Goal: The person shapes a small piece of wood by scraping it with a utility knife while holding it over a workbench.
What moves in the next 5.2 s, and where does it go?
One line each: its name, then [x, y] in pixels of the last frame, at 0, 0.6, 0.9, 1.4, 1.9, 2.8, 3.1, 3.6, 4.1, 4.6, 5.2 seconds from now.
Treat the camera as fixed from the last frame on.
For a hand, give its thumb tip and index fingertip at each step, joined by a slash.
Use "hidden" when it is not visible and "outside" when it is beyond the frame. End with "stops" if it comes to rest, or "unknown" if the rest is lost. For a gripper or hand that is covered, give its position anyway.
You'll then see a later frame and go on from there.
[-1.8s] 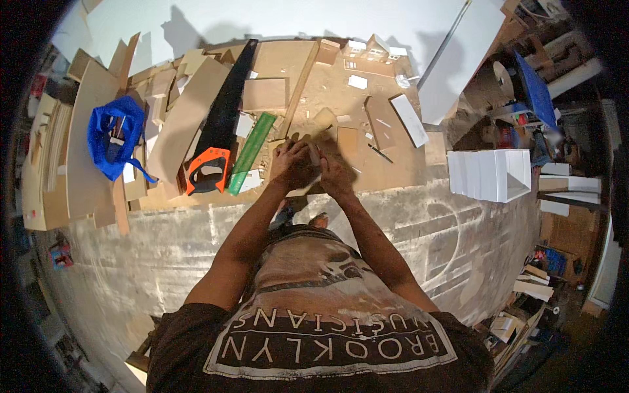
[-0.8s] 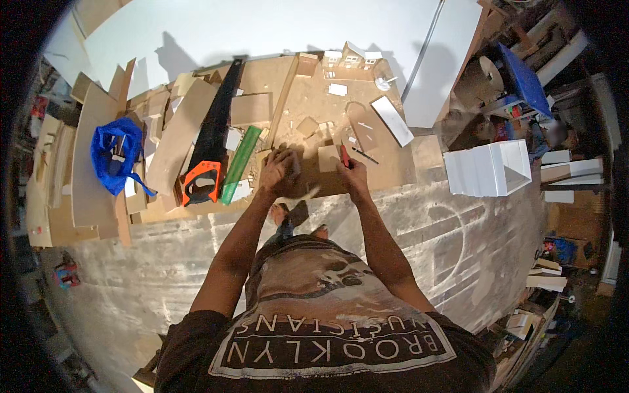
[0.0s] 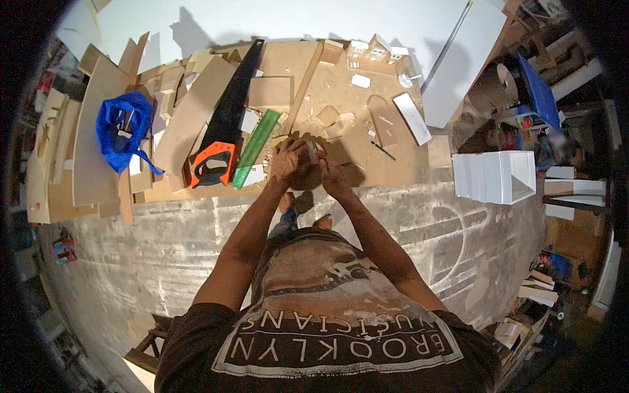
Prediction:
red utility knife: [321, 155] [315, 158] [312, 156] [311, 157] [315, 156] [336, 168] [317, 158] [327, 170] [330, 152] [319, 168] [321, 164]
brown rectangular wood block: hidden hidden hidden hidden hidden [283, 160] [286, 161] [286, 161] [288, 151] [296, 151] [304, 141]
left hand: [307, 165]/[306, 145] [308, 164]/[311, 146] [306, 165]/[310, 152] [308, 162]/[308, 147] [309, 167]/[307, 148] [281, 160]/[274, 153] [258, 148]/[252, 137] [261, 144]/[243, 132] [300, 162]/[276, 143] [311, 157]/[289, 130] [314, 156]/[293, 128]
right hand: [321, 161]/[319, 157] [314, 167]/[315, 161] [313, 165]/[314, 156] [313, 176]/[315, 165] [310, 165]/[317, 165] [325, 176]/[335, 175] [310, 164]/[321, 149] [322, 173]/[328, 157] [321, 162]/[329, 151] [312, 173]/[315, 172] [312, 174]/[319, 160]

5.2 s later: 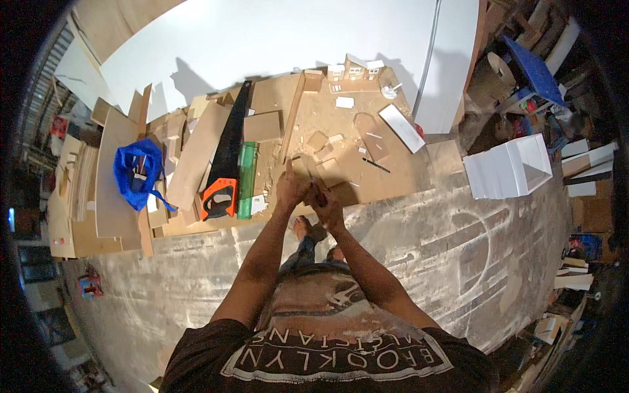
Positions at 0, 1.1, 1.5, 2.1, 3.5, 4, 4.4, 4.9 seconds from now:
red utility knife: [316, 189] [315, 186] [315, 190] [317, 191] [312, 188] [306, 177] [314, 195] [314, 186]
left hand: [310, 183]/[287, 160] [305, 183]/[288, 162] [301, 182]/[289, 160] [301, 184]/[293, 162] [302, 193]/[296, 172] stops
right hand: [309, 199]/[314, 185] [309, 198]/[315, 187] [309, 199]/[316, 196] [308, 201]/[315, 188] [306, 197]/[313, 193] [304, 183]/[304, 176] [312, 203]/[315, 194] [314, 195]/[316, 182]

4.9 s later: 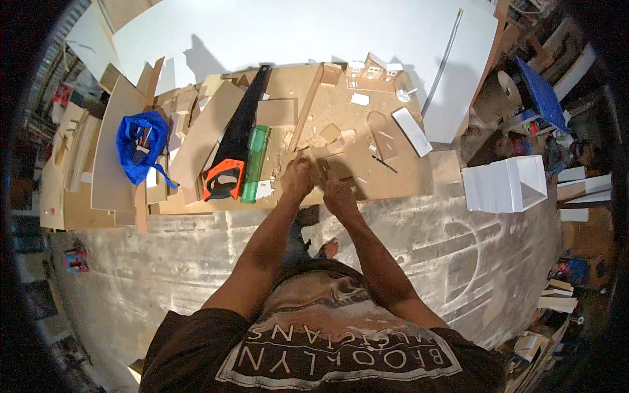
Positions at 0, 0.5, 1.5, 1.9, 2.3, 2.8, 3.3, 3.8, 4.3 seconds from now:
red utility knife: [323, 176] [315, 167] [320, 165] [324, 187] [322, 166] [320, 181] [323, 161] [314, 176] [325, 172]
right hand: [323, 186]/[326, 173] [314, 175]/[316, 166] [316, 174]/[316, 165] [326, 204]/[328, 188] [319, 176]/[322, 167] [318, 189]/[321, 177] [321, 170]/[322, 160] [315, 182]/[317, 175] [325, 184]/[327, 177]

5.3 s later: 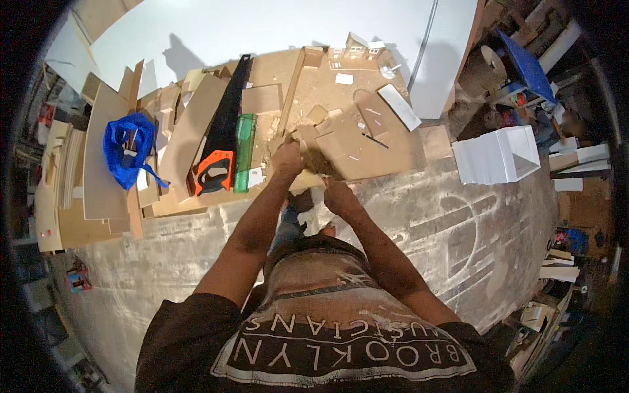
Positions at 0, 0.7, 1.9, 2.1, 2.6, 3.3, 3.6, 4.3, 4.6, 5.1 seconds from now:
red utility knife: [323, 179] [342, 166] [308, 153] [309, 153] [311, 164] [316, 151] [309, 150] stops
brown rectangular wood block: [296, 143] [276, 145] [267, 145] stops
left hand: [307, 158]/[298, 148] [298, 164]/[286, 134] [301, 161]/[303, 154] stops
right hand: [330, 190]/[331, 183] [345, 175]/[344, 162] [308, 163]/[313, 154] [311, 167]/[316, 158] [315, 176]/[320, 163] [320, 168]/[322, 150] [310, 156]/[311, 140] [308, 156]/[311, 148] stops

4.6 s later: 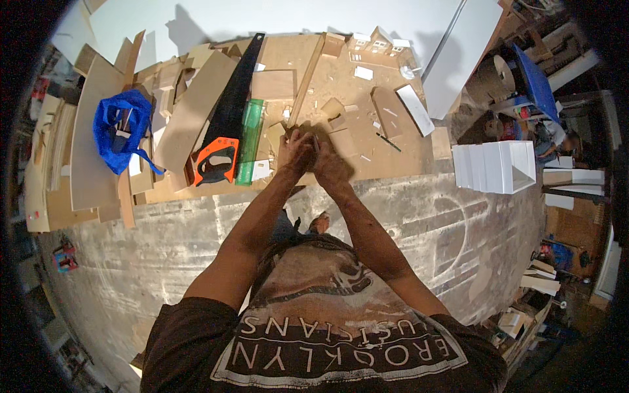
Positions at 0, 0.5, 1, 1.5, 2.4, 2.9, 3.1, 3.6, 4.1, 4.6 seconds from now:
red utility knife: [316, 144] [316, 143] [317, 148] [325, 161] [318, 145] [322, 146] [316, 144] [324, 161] [323, 145] [318, 146]
right hand: [314, 158]/[322, 143] [317, 154]/[320, 142] [320, 165]/[326, 157] [331, 180]/[333, 166] [314, 156]/[317, 134] [318, 157]/[322, 137] [315, 159]/[321, 142] [327, 178]/[332, 169] [320, 157]/[325, 144] [317, 157]/[324, 140]

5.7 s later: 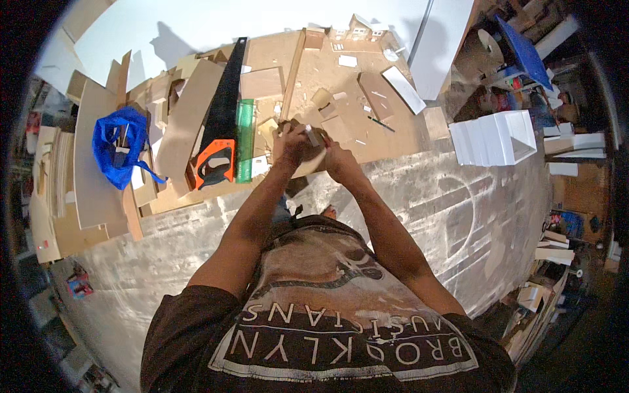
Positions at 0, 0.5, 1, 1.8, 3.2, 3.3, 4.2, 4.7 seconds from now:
red utility knife: [325, 140] [316, 134] [318, 137] [353, 169] [358, 132] [358, 132] [338, 142] [320, 141]
small white wood piece: [312, 137] [313, 135] [315, 136] [315, 140] [337, 155] [337, 154] [310, 138] [313, 138]
left hand: [310, 145]/[310, 136] [314, 143]/[311, 136] [310, 146]/[308, 140] [310, 135]/[313, 131] [335, 152]/[345, 155] [333, 151]/[341, 153] [309, 129]/[310, 126] [308, 147]/[308, 134]
right hand: [330, 153]/[335, 153] [318, 142]/[318, 129] [318, 152]/[323, 133] [356, 185]/[358, 182] [343, 149]/[344, 155] [341, 149]/[343, 155] [337, 150]/[336, 154] [321, 146]/[322, 141]

